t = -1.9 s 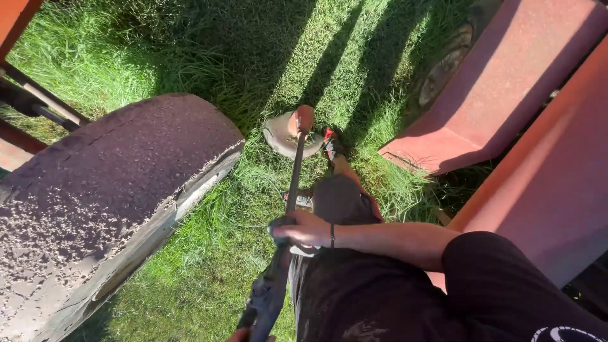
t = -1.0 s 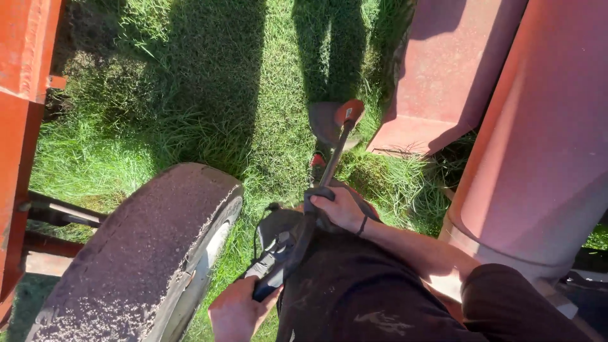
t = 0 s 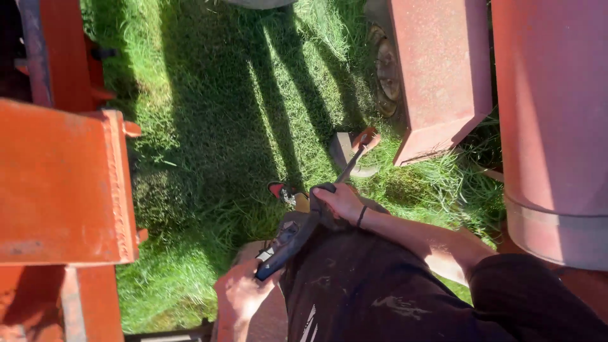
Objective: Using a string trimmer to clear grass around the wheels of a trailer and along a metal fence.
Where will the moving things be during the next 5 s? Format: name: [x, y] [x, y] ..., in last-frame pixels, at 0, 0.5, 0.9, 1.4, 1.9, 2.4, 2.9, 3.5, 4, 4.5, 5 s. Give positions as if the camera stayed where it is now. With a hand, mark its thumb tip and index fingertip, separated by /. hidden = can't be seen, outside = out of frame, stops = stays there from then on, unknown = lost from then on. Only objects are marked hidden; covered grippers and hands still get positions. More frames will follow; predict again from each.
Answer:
string trimmer with orange head: [333, 190] [317, 178] [323, 184] [319, 184] [318, 174] [321, 179] [301, 153] [299, 60] [311, 38] [306, 70] [300, 79]
left hand: [279, 270]/[265, 268] [252, 243]/[242, 235] [245, 230]/[238, 219] [240, 239]/[232, 231] [234, 221]/[231, 210] [239, 225]/[232, 218] [245, 228]/[233, 223] [259, 145]/[247, 148] [267, 114]/[251, 119] [249, 144]/[235, 147] [242, 154]/[232, 158]
right hand: [314, 188]/[331, 205] [306, 174]/[312, 191] [310, 175]/[314, 195] [298, 178]/[300, 189] [298, 168]/[299, 182] [301, 170]/[301, 181] [281, 153]/[287, 166] [286, 67]/[291, 76] [300, 46]/[305, 62] [289, 78]/[301, 95] [280, 85]/[296, 100]

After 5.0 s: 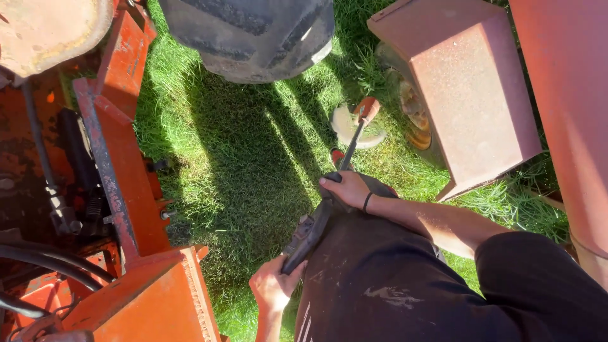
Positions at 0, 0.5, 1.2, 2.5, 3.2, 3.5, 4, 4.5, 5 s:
string trimmer with orange head: [339, 174] [337, 158] [358, 181] [357, 180] [344, 181] [325, 165] [311, 171] [313, 170] [332, 152]
left hand: [301, 262]/[292, 264] [302, 244]/[293, 246] [311, 265]/[297, 263] [303, 258]/[293, 255] [310, 270]/[298, 270] [325, 262]/[315, 267] [354, 262]/[350, 263] [350, 262]/[349, 263] [353, 252]/[343, 247]
right hand: [321, 180]/[338, 191] [324, 163]/[335, 175] [339, 183]/[350, 197] [341, 180]/[352, 195] [326, 184]/[341, 196] [310, 176]/[322, 183] [300, 195]/[314, 194] [299, 195]/[315, 195] [315, 169]/[333, 173]

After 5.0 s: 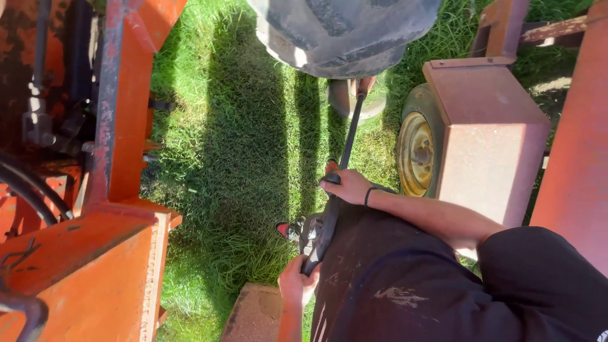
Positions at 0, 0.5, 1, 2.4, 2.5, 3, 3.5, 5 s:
string trimmer with orange head: [340, 171] [375, 141] [370, 147] [410, 96] [416, 90] [440, 49] [431, 76] [435, 62]
left hand: [316, 270]/[308, 261] [345, 223]/[333, 217] [350, 228]/[332, 229] [382, 197]/[369, 189] [385, 189]/[375, 186] [428, 125]/[411, 130] [410, 172]/[391, 169] [381, 136]/[368, 137]
right hand: [319, 183]/[334, 193] [358, 146]/[374, 156] [354, 155]/[369, 164] [400, 107]/[405, 111] [406, 100]/[413, 106] [431, 53]/[437, 58] [419, 87]/[426, 91] [423, 64]/[429, 73]

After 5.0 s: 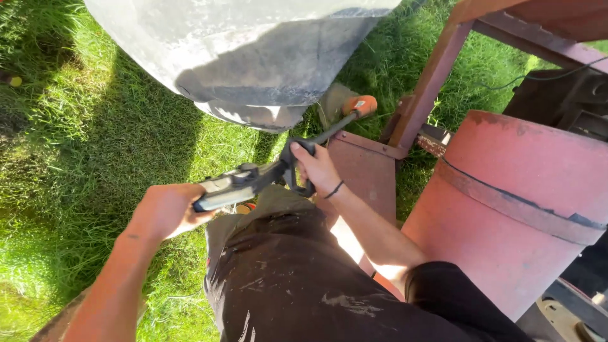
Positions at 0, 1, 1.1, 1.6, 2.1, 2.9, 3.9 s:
string trimmer with orange head: [300, 152] [349, 128] [350, 130] [338, 150] [350, 131] [345, 115] [293, 163]
left hand: [213, 213]/[204, 207] [288, 144]/[278, 130] [282, 149]/[275, 134] [274, 206]/[262, 197] [305, 204]/[295, 196] [318, 190]/[306, 185] [269, 249]/[258, 244]
right hand: [295, 146]/[299, 156] [390, 112]/[383, 132] [385, 114]/[379, 133] [336, 132]/[337, 145] [342, 117]/[355, 136] [337, 104]/[354, 115] [275, 159]/[294, 172]

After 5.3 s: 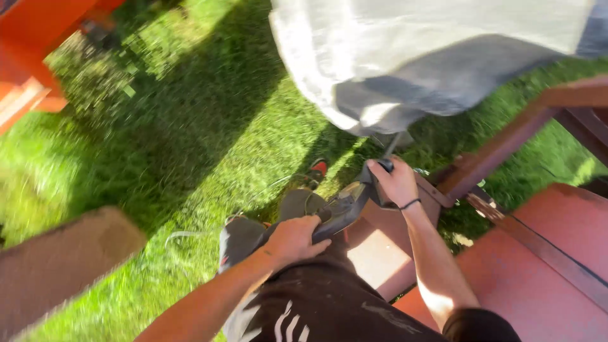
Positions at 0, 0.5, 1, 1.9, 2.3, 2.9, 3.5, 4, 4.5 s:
string trimmer with orange head: [374, 174] [253, 230] [192, 263] [170, 277] [147, 253] [128, 252] [113, 248] [53, 229] [70, 203]
left hand: [327, 244]/[316, 229] [212, 310]/[209, 293] outside [273, 308]/[267, 309] [232, 287]/[230, 288] [207, 295]/[204, 291] [208, 275]/[204, 276] [159, 220]/[152, 230] [178, 211]/[171, 218]
right hand: [368, 163]/[385, 180] [260, 216]/[280, 226] [187, 273]/[205, 269] [157, 326]/[170, 308] [138, 282]/[154, 264] [123, 256]/[143, 250] [106, 271]/[114, 251] [36, 253]/[67, 226] [61, 218]/[85, 199]

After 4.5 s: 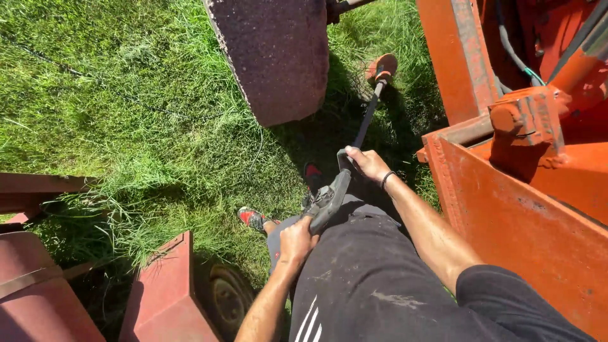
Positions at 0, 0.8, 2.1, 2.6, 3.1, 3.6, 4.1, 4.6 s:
string trimmer with orange head: [354, 152] [362, 161] [368, 198] [336, 238] [301, 206] [308, 178] [331, 141] [336, 147]
left hand: [317, 239]/[311, 226] [314, 238]/[308, 228] [302, 242]/[295, 234] [258, 284]/[254, 271] [246, 294]/[239, 277] [289, 277]/[277, 269] [330, 229]/[315, 224] [334, 240]/[318, 232]
right hand: [348, 151]/[355, 172] [354, 155]/[358, 171] [370, 186]/[369, 209] [335, 230]/[330, 249] [290, 209]/[285, 211] [284, 190]/[302, 201] [317, 150]/[329, 152] [321, 160]/[334, 162]

